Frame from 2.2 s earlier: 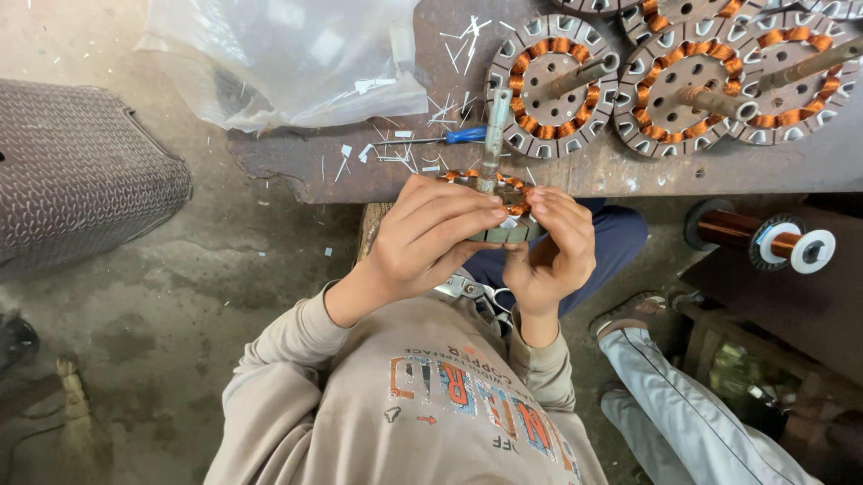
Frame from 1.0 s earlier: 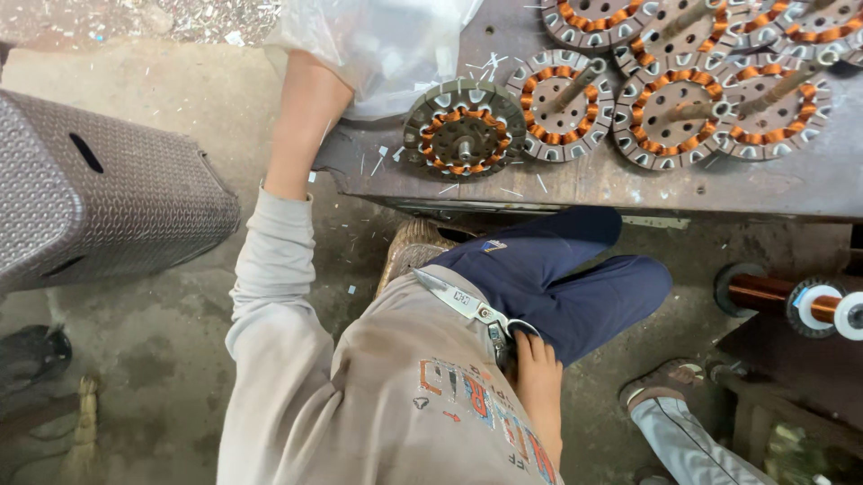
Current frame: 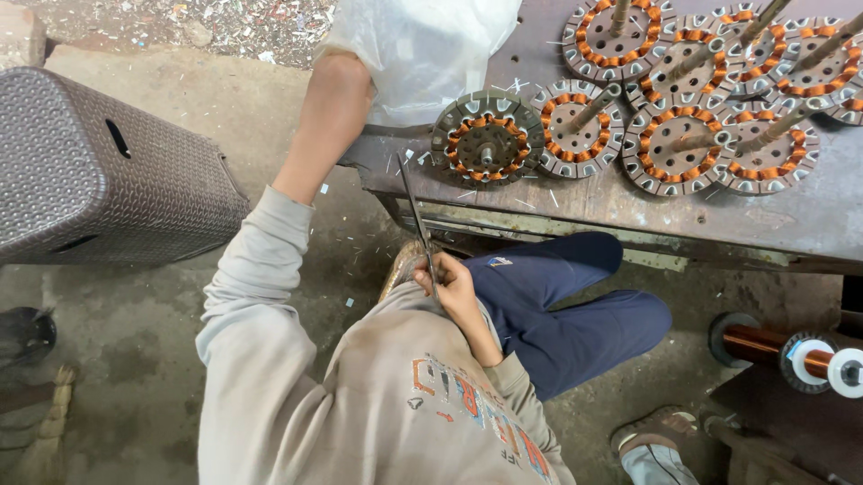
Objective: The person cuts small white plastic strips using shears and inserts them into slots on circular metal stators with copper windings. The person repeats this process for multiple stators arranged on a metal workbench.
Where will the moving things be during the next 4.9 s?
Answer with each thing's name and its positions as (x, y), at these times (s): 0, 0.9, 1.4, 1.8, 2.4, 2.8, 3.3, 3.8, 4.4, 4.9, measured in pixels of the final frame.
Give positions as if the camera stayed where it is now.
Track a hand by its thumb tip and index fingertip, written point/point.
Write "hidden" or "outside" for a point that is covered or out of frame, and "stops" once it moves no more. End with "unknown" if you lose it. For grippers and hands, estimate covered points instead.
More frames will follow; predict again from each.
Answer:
small white plastic strip: hidden (404, 211) (393, 205) (389, 195) (397, 175) (399, 175) (397, 167) (385, 162) (386, 167) (387, 169)
left hand: (367, 82)/(366, 72) (404, 215)/(404, 203) (396, 214)/(391, 195) (400, 201)/(395, 186) (398, 181)/(396, 166) (396, 184)/(393, 171) (395, 171)/(396, 158) (394, 167)/(388, 152) (396, 170)/(391, 158) (396, 178)/(391, 161)
right hand: (411, 270)/(416, 264) (408, 272)/(432, 272) (405, 270)/(427, 269) (405, 274)/(422, 268) (405, 282)/(421, 279) stops

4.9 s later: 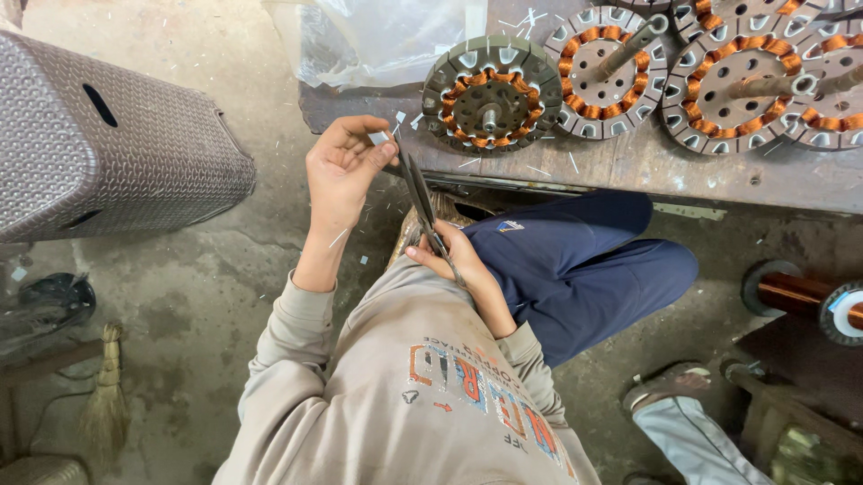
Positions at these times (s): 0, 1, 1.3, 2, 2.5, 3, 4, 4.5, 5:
dark stator with copper windings: (492, 97) (492, 97) (492, 97) (492, 97) (492, 97) (492, 97) (492, 97) (492, 97) (509, 93)
large metal shears: (425, 213) (427, 221) (427, 219) (425, 218) (426, 214) (481, 306) stops
small white plastic strip: (379, 137) (396, 151) (372, 146) (389, 140) (394, 147) (409, 169) (491, 221) (441, 190) (460, 92)
left hand: (390, 147)/(382, 126) (394, 166)/(393, 151) (371, 152)/(354, 125) (393, 148)/(386, 131) (397, 156)/(390, 138) (405, 178)/(402, 161) (479, 227)/(483, 223) (434, 187)/(415, 181) (471, 127)/(468, 73)
right hand: (406, 252)/(422, 247) (413, 245)/(429, 250) (405, 247)/(423, 246) (406, 253)/(421, 249) (404, 241)/(426, 246) (512, 356)/(520, 323) (498, 228)/(500, 217) (443, 202)/(445, 174) (458, 102)/(466, 88)

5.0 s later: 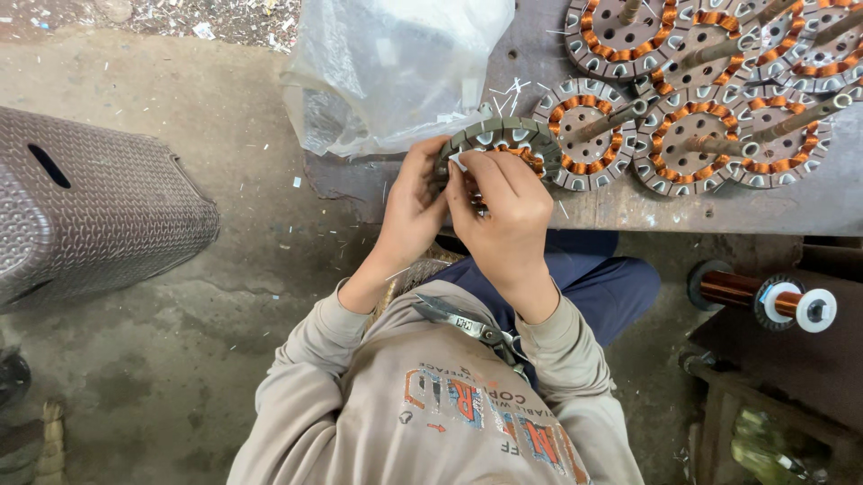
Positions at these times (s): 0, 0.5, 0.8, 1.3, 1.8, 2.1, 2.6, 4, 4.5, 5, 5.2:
dark stator with copper windings: (499, 159) (525, 206) (539, 227) (536, 228) (543, 219) (532, 220) (509, 230) (485, 154) stops
small white plastic strip: (457, 162) hidden hidden hidden (532, 236) (530, 238) (518, 248) hidden hidden hidden hidden
left hand: (461, 182)/(454, 136) (481, 238)/(502, 198) (495, 250)/(526, 212) (507, 255)/(537, 218) (513, 246)/(549, 203) (507, 250)/(531, 203) (512, 253)/(503, 223) (347, 167)/(331, 140) (359, 65)/(340, 27) (346, 55)/(340, 39) (313, 104)/(315, 91)
right hand: (455, 169)/(463, 159) (513, 234)/(525, 220) (532, 246)/(545, 234) (539, 237)/(564, 227) (550, 220)/(557, 221) (525, 243)/(563, 231) (508, 248)/(538, 224) (521, 200)/(559, 171) (512, 370)/(511, 342) (508, 371)/(509, 350) (512, 367)/(515, 351)

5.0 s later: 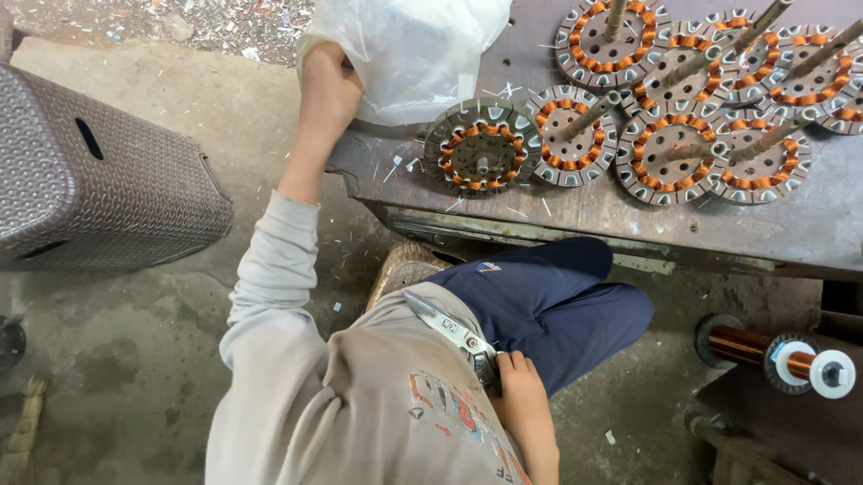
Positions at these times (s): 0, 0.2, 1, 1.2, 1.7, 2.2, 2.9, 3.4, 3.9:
large metal shears: (465, 339) (473, 339) (403, 248) (406, 253) stops
small white plastic strip: hidden hidden (377, 213) (378, 217) (376, 214) (377, 218) (369, 194) (379, 183) (380, 184)
left hand: (372, 64)/(368, 51) (336, 92)/(340, 80) (379, 219)/(377, 204) (382, 223)/(380, 209) (380, 219)/(374, 208) (381, 223)/(378, 212) (380, 201)/(375, 185) (376, 183)/(370, 170) (376, 185)/(372, 173)
right hand: (495, 388)/(498, 366) (499, 384)/(504, 367) (380, 292)/(405, 277) (387, 278)/(410, 278) (387, 274)/(405, 275) (395, 266)/(406, 271) (388, 282)/(404, 278) (389, 287)/(403, 281) (386, 287)/(408, 290)

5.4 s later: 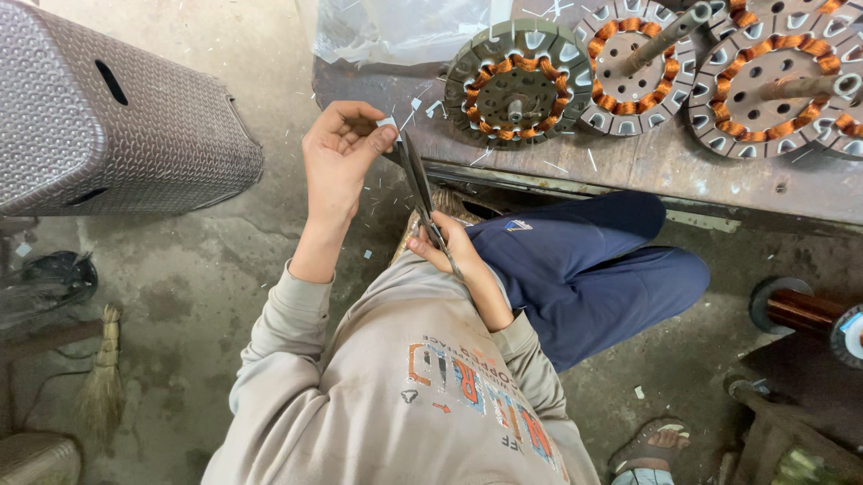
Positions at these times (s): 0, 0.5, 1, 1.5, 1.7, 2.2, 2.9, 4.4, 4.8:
large metal shears: (422, 206) (424, 206) (421, 204) (423, 209) (423, 208) (423, 210) (426, 209) (487, 302) (487, 302)
small white plastic strip: (387, 124) (368, 121) (371, 126) (384, 119) (388, 127) (395, 131) (382, 125) (544, 233) (525, 226)
left hand: (392, 130)/(379, 113) (381, 129)/(368, 109) (385, 131)/(374, 119) (392, 128)/(386, 109) (386, 129)/(377, 111) (391, 137)/(385, 117) (379, 125)/(371, 107) (534, 236)/(534, 234) (518, 227)/(510, 228)
right hand: (408, 242)/(422, 237) (407, 242)/(417, 235) (407, 242)/(416, 234) (408, 244)/(420, 239) (408, 244)/(420, 238) (406, 245)/(426, 245) (409, 234)/(431, 237) (552, 235)/(557, 225) (537, 229)/(542, 222)

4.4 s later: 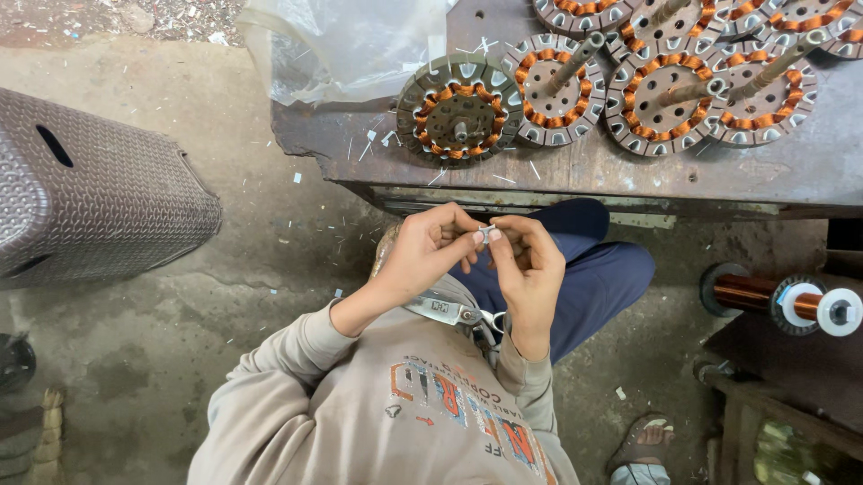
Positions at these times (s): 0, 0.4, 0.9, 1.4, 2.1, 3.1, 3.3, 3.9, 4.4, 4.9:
dark stator with copper windings: (460, 110) (460, 110) (460, 110) (460, 110) (495, 154) (488, 142) (491, 144) (494, 180) stops
small white plastic strip: (487, 233) (468, 229) (433, 233) (431, 108) hidden (492, 151) (492, 156) (501, 189) (497, 193) (502, 200)
left hand: (478, 237)/(479, 236) (463, 231)/(456, 233) (426, 231)/(415, 222) (413, 129)/(392, 75) (470, 181)/(490, 142) (484, 162)/(477, 118) (481, 165)/(479, 128) (492, 209)/(486, 176) (491, 218)/(487, 181) (486, 222)/(489, 188)
right hand: (493, 234)/(496, 224) (478, 229)/(481, 222) (434, 242)/(435, 222) (434, 120)/(443, 105) (498, 174)/(514, 164) (494, 153)/(521, 108) (494, 152)/(523, 115) (494, 200)/(522, 173) (493, 212)/(516, 186) (494, 215)/(517, 190)

